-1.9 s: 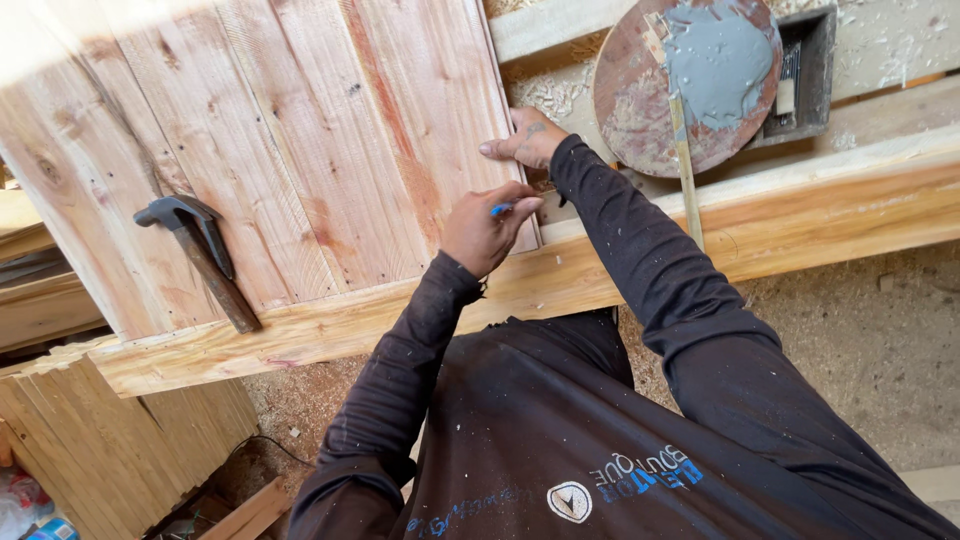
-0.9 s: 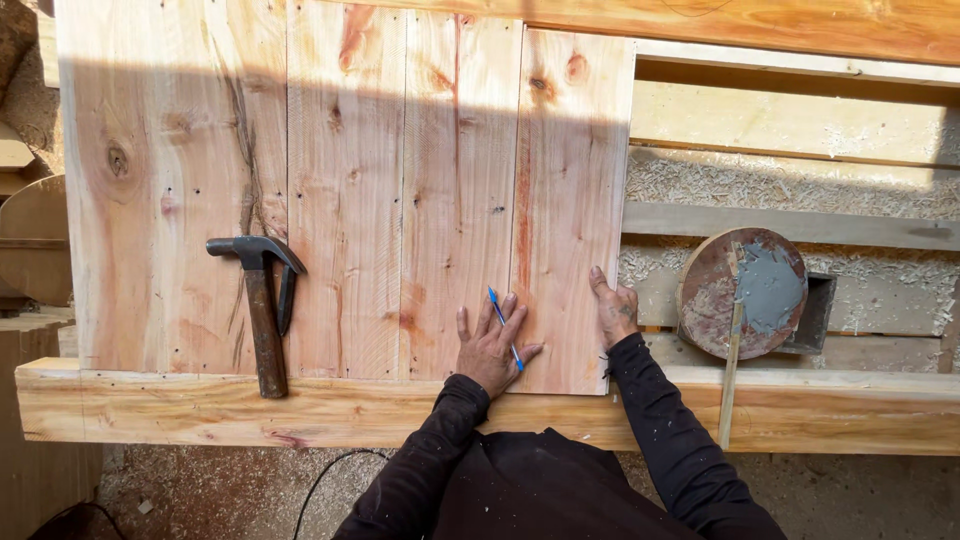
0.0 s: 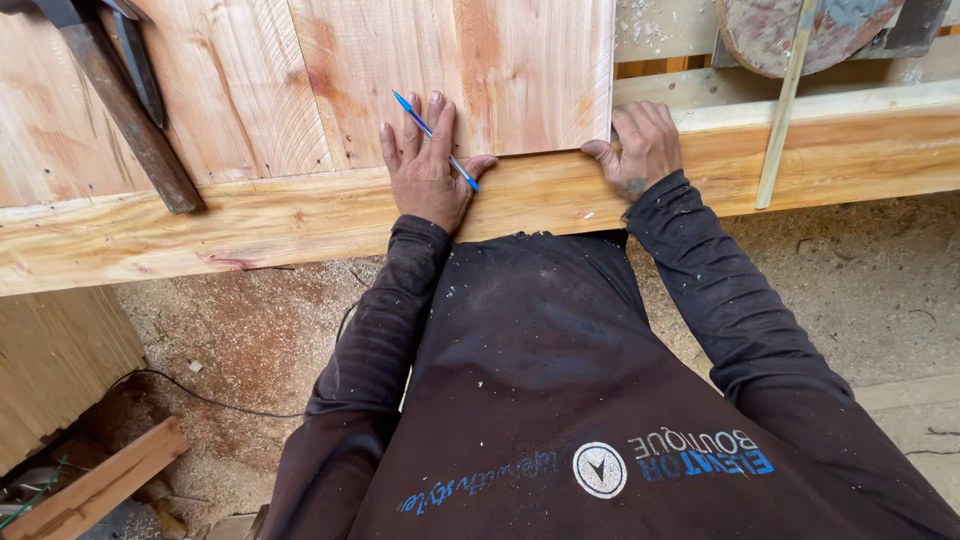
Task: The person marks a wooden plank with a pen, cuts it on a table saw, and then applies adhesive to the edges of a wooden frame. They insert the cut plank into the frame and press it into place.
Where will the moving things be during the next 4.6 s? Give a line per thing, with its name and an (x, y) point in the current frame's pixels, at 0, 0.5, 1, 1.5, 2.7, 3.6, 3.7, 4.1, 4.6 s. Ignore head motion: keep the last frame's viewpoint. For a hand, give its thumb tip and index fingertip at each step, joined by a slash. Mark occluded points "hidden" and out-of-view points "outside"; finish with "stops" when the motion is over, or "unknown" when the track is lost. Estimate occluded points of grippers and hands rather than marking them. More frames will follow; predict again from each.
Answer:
blue ballpoint pen: (435, 141) (416, 166) (103, 338) outside outside stops
short wooden plank: (537, 63) (541, 48) outside outside outside stops
thin wooden spreader stick: (786, 102) (786, 102) (786, 102) (786, 102) (741, 55) (740, 42) (758, 7) outside outside
left hand: (495, 161)/(448, 105) (491, 170)/(432, 112) (232, 222)/(251, 218) (129, 86)/(65, 57) (788, 85)/(740, 64) (803, 17)/outside (823, 16)/outside outside outside
right hand: (581, 147)/(612, 118) (592, 135)/(611, 99) outside/(584, 31) (331, 33)/(367, 72) (741, 130)/(760, 119) (810, 68)/(806, 66) (812, 74)/(815, 70) (744, 107)/(749, 100) (714, 93)/(718, 88)

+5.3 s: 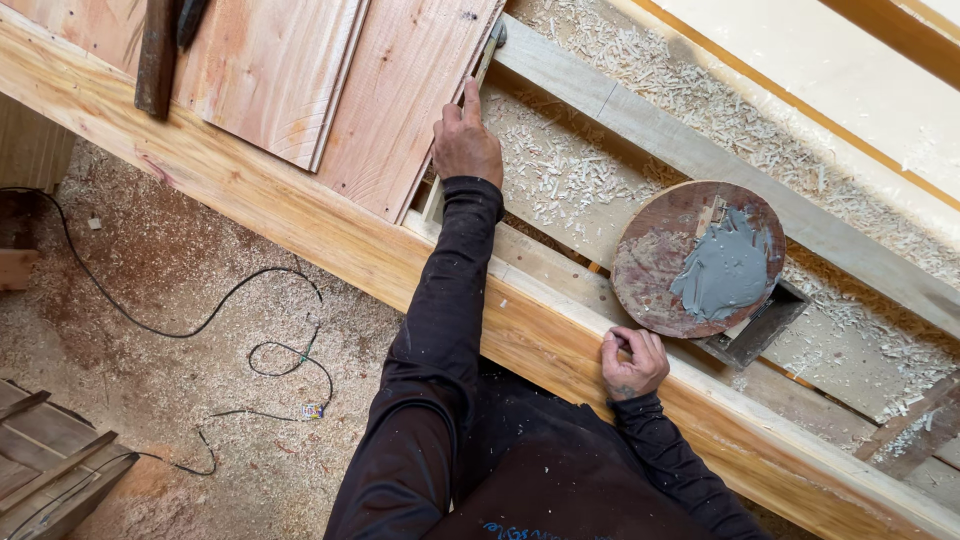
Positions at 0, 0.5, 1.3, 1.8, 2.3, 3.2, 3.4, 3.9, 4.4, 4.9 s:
thin wooden spreader stick: (465, 108) (506, 133) (526, 159) (523, 171) (592, 224) (526, 205) (510, 196) (507, 188) (542, 176) (494, 200)
left hand: (472, 129)/(469, 83) (503, 146)/(515, 103) (525, 157)/(528, 139) (521, 178)/(542, 154) (572, 228)/(615, 227) (514, 215)/(536, 217) (509, 206)/(519, 212) (501, 195)/(513, 208) (538, 180)/(551, 189) (489, 212)/(501, 230)
right hand: (611, 334)/(614, 334) (614, 335)/(616, 334) (612, 333)/(615, 334) (599, 331)/(604, 332) (579, 287)/(589, 299) (475, 294)/(528, 313) (442, 265)/(509, 287) (415, 276)/(475, 306) (440, 235)/(446, 241) (364, 264)/(419, 295)

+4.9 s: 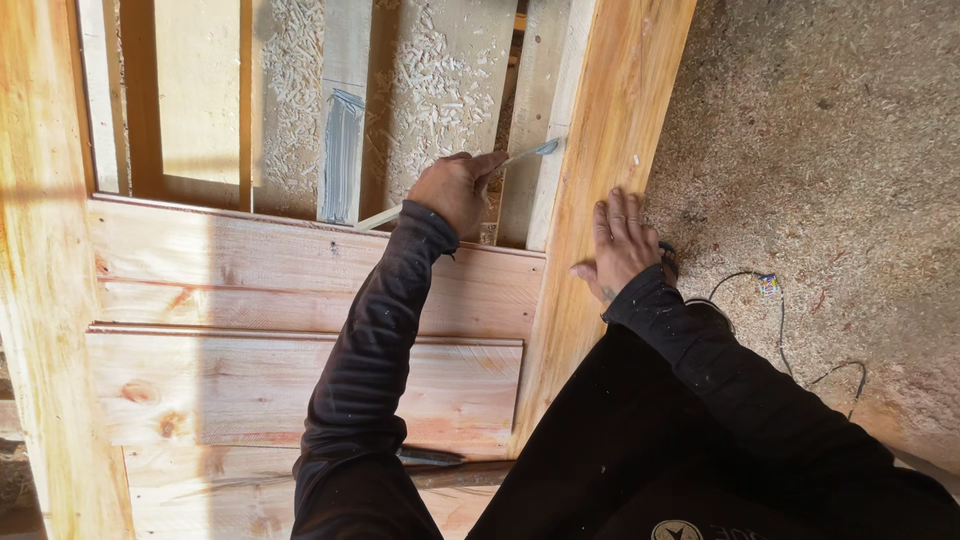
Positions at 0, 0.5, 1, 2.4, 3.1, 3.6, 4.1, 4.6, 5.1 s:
thin wooden spreader stick: (465, 180) (470, 178) (437, 143) (426, 180) (439, 168) (441, 184) outside outside outside
left hand: (483, 172)/(499, 150) (472, 179)/(505, 156) (454, 140)/(490, 126) (464, 174)/(478, 169) (465, 173)/(491, 167) (470, 207)/(495, 205) outside outside outside
right hand: (573, 266)/(599, 205) (565, 265)/(592, 198) (565, 265)/(585, 200) (563, 249)/(584, 181) (566, 247)/(587, 180) (568, 238)/(588, 169) (584, 216)/(611, 151) outside outside

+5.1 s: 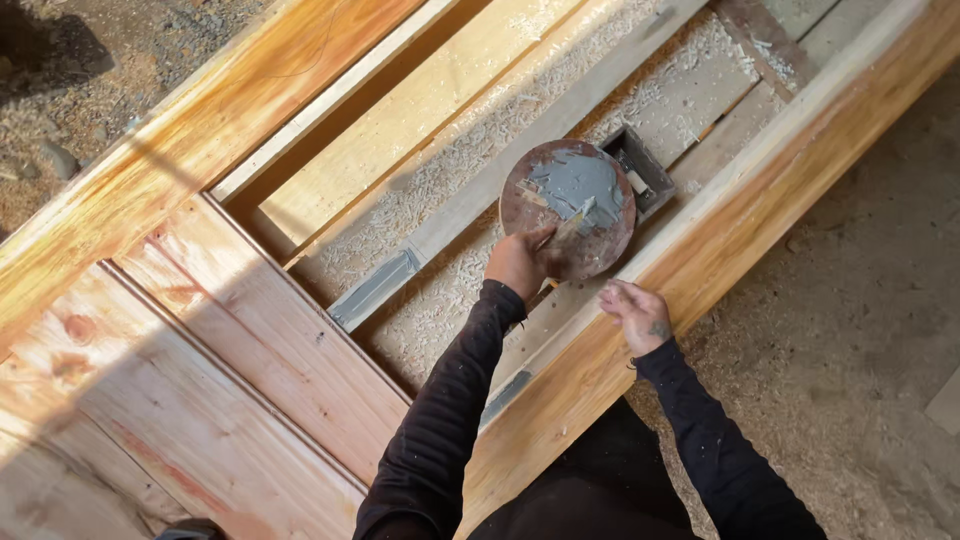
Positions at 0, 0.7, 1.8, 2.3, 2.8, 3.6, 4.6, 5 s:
thin wooden spreader stick: (543, 249) (349, 216) (335, 207) (326, 178) (341, 176) (344, 168) (343, 162) (362, 153)
left hand: (545, 254)/(550, 229) (339, 206)/(333, 197) (337, 211)/(320, 200) (314, 174)/(297, 176) (336, 172)/(315, 182) (340, 161)/(322, 165) (351, 160)/(333, 154) (357, 151)/(352, 145)
right hand: (609, 288)/(607, 280) (640, 289)/(633, 246) (411, 53)/(386, 14) (421, 51)/(385, 17) (428, 44)/(388, 15) (428, 47)/(388, 15) (439, 55)/(392, 19) (438, 55)/(392, 21)

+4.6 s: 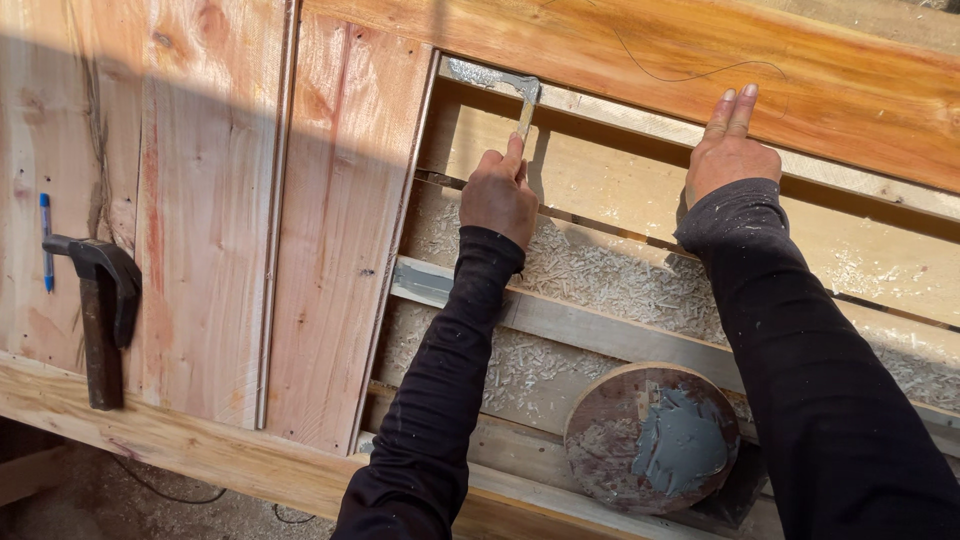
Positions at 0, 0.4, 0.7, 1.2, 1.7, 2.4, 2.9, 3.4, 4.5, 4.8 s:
thin wooden spreader stick: (514, 158) (540, 172) (519, 169) (505, 166) (511, 176) (442, 146) (533, 175) (485, 169) (499, 176) (504, 184)
left hand: (523, 168)/(516, 136) (539, 168)/(542, 149) (520, 164)/(520, 147) (519, 176)/(516, 142) (522, 179)/(530, 139) (448, 161)/(435, 126) (541, 187)/(527, 158) (484, 165)/(482, 143) (496, 180)/(494, 157) (503, 189)/(500, 169)

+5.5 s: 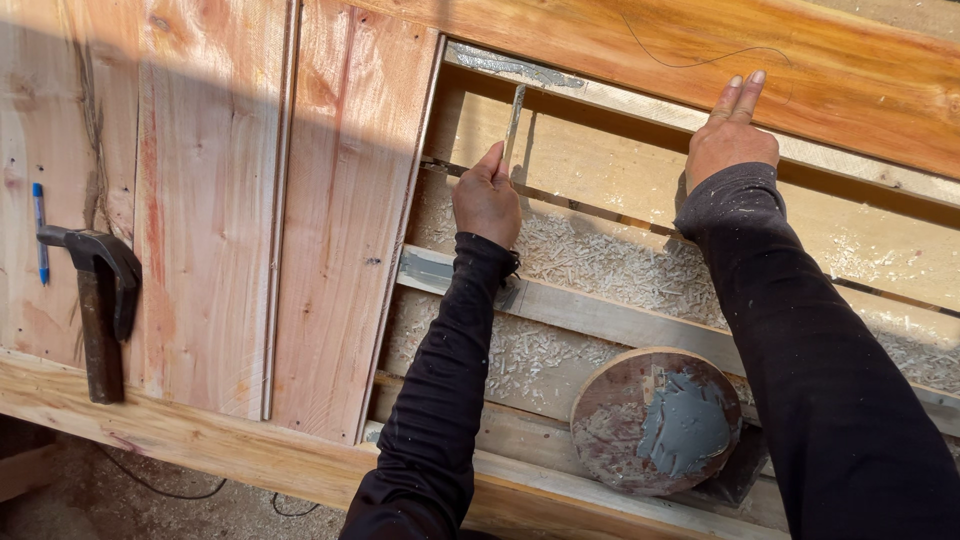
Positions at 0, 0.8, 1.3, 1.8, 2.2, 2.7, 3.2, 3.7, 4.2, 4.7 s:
thin wooden spreader stick: (506, 162) (469, 153) (516, 365) (563, 397) (560, 395) (584, 440) (590, 468) (329, 412) (307, 116) (250, 60)
left hand: (502, 162)/(498, 142) (470, 141)/(472, 125) (534, 353)/(541, 327) (580, 400)/(600, 387) (579, 393)/(600, 382) (590, 446)/(609, 439) (615, 483)/(629, 456) (355, 410)/(362, 382) (313, 110)/(319, 79) (270, 101)/(229, 19)
right hand: (723, 164)/(739, 82) (729, 155)/(735, 91) (758, 221)/(785, 182) (638, 502)/(645, 466) (625, 490)/(624, 440) (628, 496)/(628, 442) (606, 482)/(610, 445) (566, 489)/(587, 482) (554, 485)/(576, 487) (561, 485)/(579, 485)

